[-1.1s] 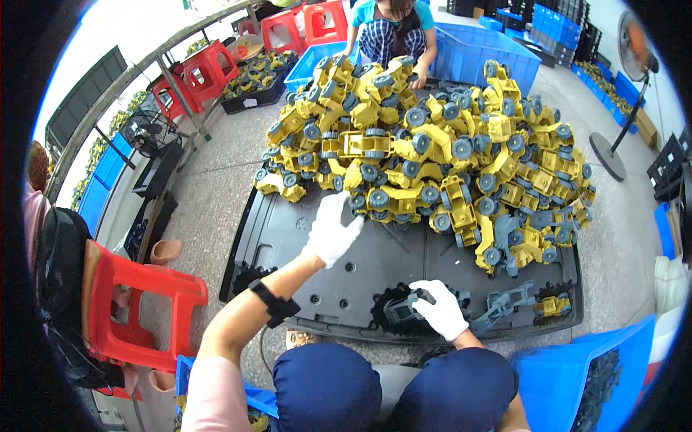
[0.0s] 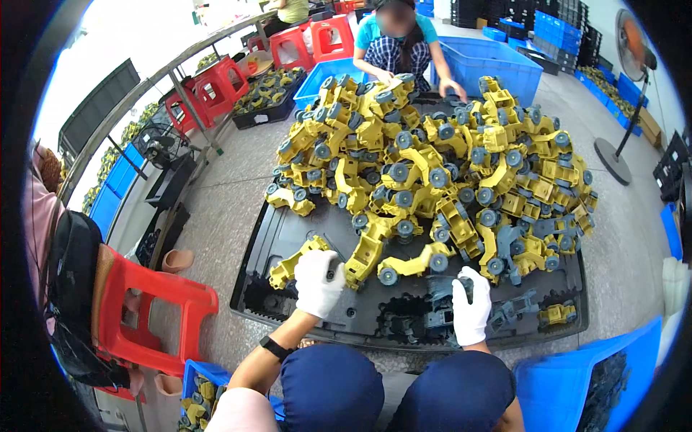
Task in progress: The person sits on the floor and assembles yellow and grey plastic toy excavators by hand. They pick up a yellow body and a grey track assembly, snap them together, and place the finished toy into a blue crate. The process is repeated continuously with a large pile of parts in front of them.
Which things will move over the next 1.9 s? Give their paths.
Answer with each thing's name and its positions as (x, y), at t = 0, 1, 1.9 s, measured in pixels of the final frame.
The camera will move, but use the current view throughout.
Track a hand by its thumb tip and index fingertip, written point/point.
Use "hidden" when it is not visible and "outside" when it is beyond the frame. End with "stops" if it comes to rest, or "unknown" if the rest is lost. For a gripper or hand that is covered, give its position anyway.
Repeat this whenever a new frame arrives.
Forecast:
yellow toy body with grey wheels: (299, 262) (325, 291) (415, 307)
left hand: (339, 267)/(332, 254) (327, 282)/(337, 273) (425, 287)/(431, 280)
right hand: (457, 285)/(463, 273) (474, 289)/(472, 272) (447, 313)/(455, 284)

